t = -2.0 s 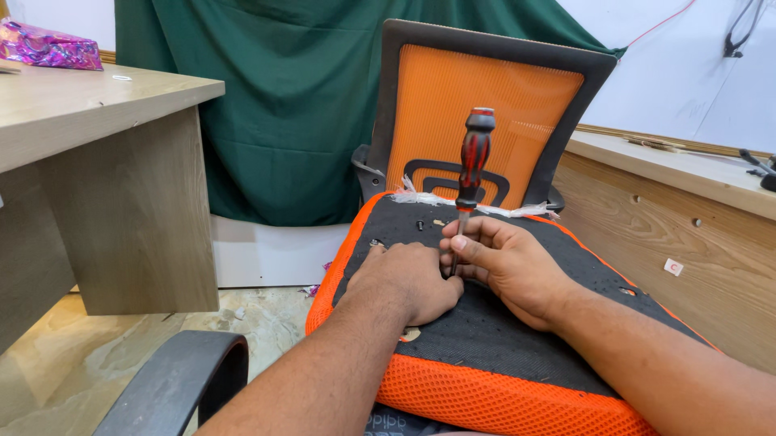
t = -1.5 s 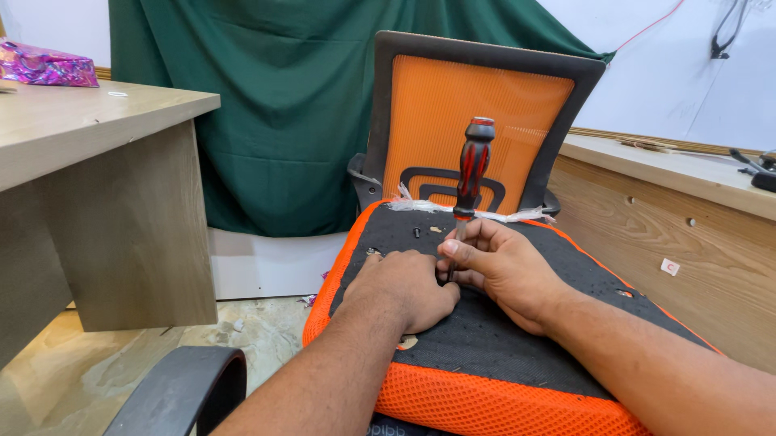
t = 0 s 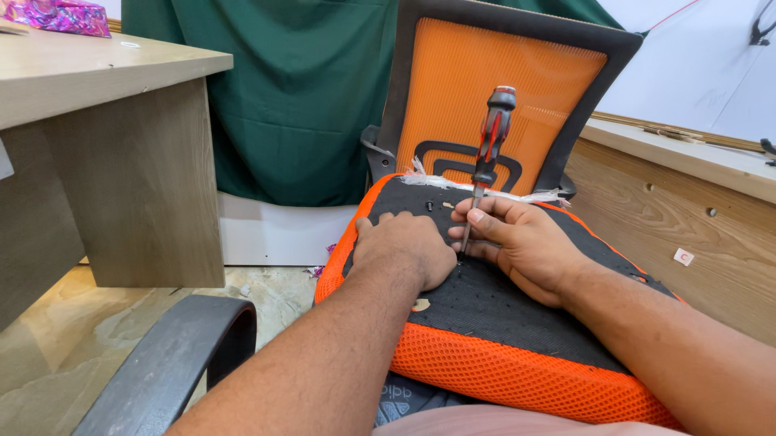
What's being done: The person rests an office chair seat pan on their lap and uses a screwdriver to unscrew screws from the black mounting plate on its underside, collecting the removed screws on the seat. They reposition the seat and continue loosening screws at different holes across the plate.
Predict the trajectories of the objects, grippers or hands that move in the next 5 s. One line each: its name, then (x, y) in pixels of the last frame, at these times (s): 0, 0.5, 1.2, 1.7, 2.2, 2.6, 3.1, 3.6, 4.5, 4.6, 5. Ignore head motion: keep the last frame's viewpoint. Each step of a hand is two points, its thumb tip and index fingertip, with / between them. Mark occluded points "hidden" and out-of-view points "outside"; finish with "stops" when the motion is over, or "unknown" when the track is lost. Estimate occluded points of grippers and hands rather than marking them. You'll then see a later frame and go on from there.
red and black screwdriver: (485, 170) (482, 172) (484, 171) (489, 172) (491, 174) (490, 173) (495, 175) (499, 176) (617, 222) (605, 225) (594, 191)
left hand: (447, 256)/(423, 244) (445, 259)/(422, 247) (467, 263)/(453, 270) (470, 265)/(458, 261) (467, 266)/(454, 263) (466, 267)/(453, 264) (464, 266)/(451, 264) (466, 268)/(453, 264) (491, 266)/(493, 266) (517, 277)/(519, 278) (583, 287)/(564, 275)
right hand: (473, 211)/(459, 211) (468, 214)/(457, 217) (487, 182)/(459, 193) (487, 171)/(472, 173) (489, 173)/(478, 161) (493, 175)/(477, 159) (489, 179)/(485, 166) (492, 182)/(486, 173) (629, 204)/(612, 210) (615, 208)/(599, 217) (602, 174)/(583, 179)

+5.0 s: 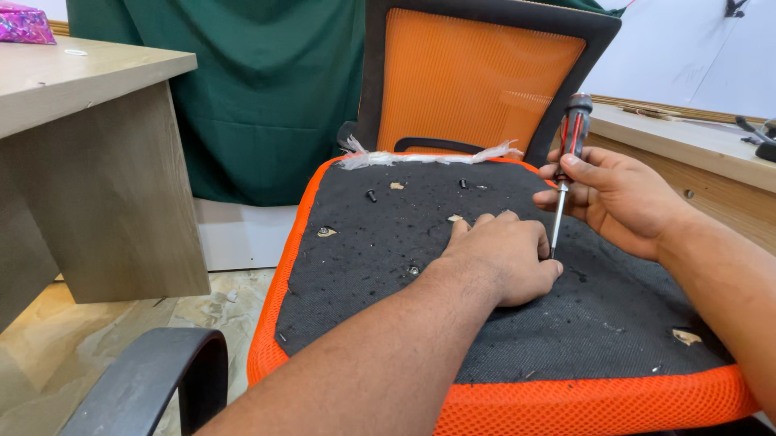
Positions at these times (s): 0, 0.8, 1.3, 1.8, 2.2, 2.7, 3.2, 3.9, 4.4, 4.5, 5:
red and black screwdriver: (565, 173) (593, 164) (569, 156) (572, 160) (562, 161) (546, 159) (549, 166) (552, 165) (573, 166) (569, 166) (560, 161)
orange and black chair seat pan: (470, 274) (448, 267) (439, 265) (439, 266) (442, 267) (438, 266) (441, 266) stops
left hand: (558, 274)/(540, 262) (542, 257)/(534, 259) (536, 261)/(519, 267) (531, 258)/(513, 259) (543, 259)/(504, 232) (537, 260)/(472, 229) (502, 249)/(479, 232) stops
right hand: (572, 155)/(553, 161) (598, 154)/(589, 149) (570, 149)/(561, 141) (578, 156)/(543, 165) (544, 201)/(527, 208) (536, 208)/(518, 209) (538, 211)/(527, 213) (544, 203)/(527, 208) (557, 201)/(527, 204) (558, 204)/(528, 205) (544, 211)/(526, 211)

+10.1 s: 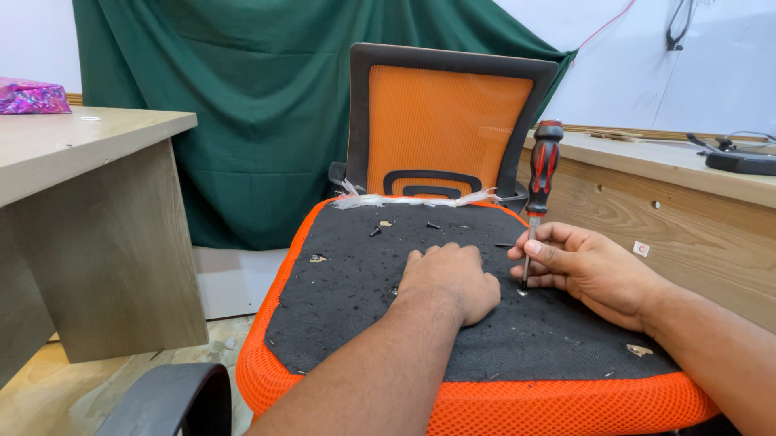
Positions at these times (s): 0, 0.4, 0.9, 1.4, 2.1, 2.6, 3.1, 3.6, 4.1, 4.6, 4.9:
red and black screwdriver: (537, 203) (539, 203) (538, 203) (532, 205) (528, 200) (525, 202) (516, 200) (521, 200) (530, 201) (525, 198) (521, 201)
left hand: (486, 280)/(470, 269) (484, 280)/(470, 272) (485, 277)/(471, 267) (479, 282)/(464, 270) (476, 280)/(464, 267) (477, 281)/(462, 268) (474, 284)/(462, 271) (473, 283)/(458, 269) (471, 280)/(457, 266) (474, 281)/(458, 259) (479, 281)/(462, 260)
right hand: (534, 240)/(521, 246) (529, 244)/(521, 247) (526, 244)/(517, 247) (520, 246)/(512, 247) (523, 233)/(508, 239) (517, 238)/(505, 243) (519, 236)/(504, 240) (519, 240)/(508, 238) (510, 240)/(508, 238) (511, 242)/(511, 244) (519, 240)/(506, 244)

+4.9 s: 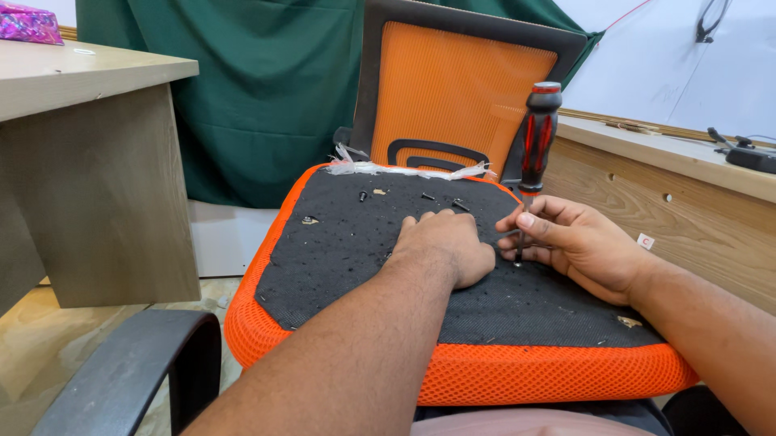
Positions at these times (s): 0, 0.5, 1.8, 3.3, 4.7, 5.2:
red and black screwdriver: (532, 177) (554, 178) (575, 176) (531, 215) (586, 217) (566, 199)
orange and black chair seat pan: (438, 263) (437, 262) (450, 267) (450, 269) (508, 266) (492, 264)
small black screw: (518, 258) (518, 259) (540, 246) hidden hidden hidden
left hand: (480, 256)/(465, 235) (474, 257)/(463, 242) (423, 222)/(395, 185) (315, 224)/(281, 211) (409, 238)/(374, 242) (399, 203)/(369, 188)
right hand: (526, 217)/(512, 221) (533, 215)/(515, 214) (555, 202)/(548, 212) (551, 227)/(547, 250) (614, 228)/(600, 244) (593, 210)/(576, 233)

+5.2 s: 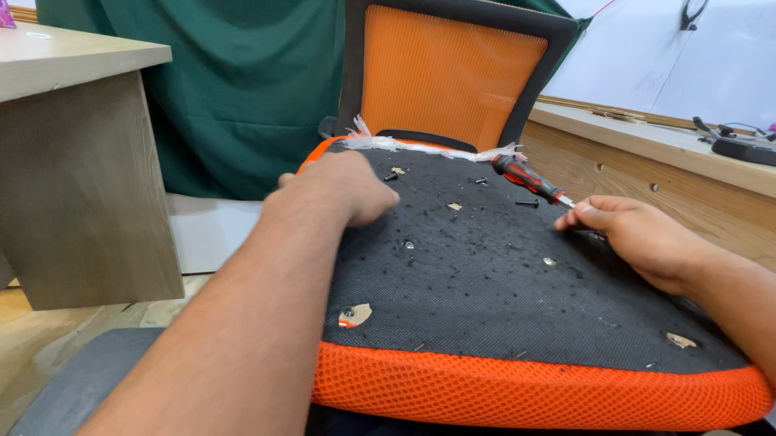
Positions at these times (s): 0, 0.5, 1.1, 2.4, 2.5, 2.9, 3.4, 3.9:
red and black screwdriver: (553, 195) (536, 212) (526, 225) (470, 183) (474, 180) (489, 172) (432, 122) (422, 125)
orange and black chair seat pan: (479, 264) (473, 265) (458, 273) (462, 261) (464, 266) (467, 267) (471, 258) (446, 260)
small black screw: hidden hidden hidden hidden hidden hidden (486, 202) (439, 226)
left hand: (381, 204)/(351, 188) (400, 206)/(403, 175) (418, 207)/(413, 195) (383, 239)/(377, 214) (388, 237)/(382, 213) (393, 240)/(386, 222) (389, 242)/(379, 217) (374, 237)/(366, 220)
right hand: (580, 206)/(563, 229) (564, 222)/(548, 243) (556, 237)/(552, 257) (497, 196)/(486, 219) (497, 194)/(485, 215) (513, 185)/(495, 200) (457, 142)/(431, 154) (431, 160)/(416, 160)

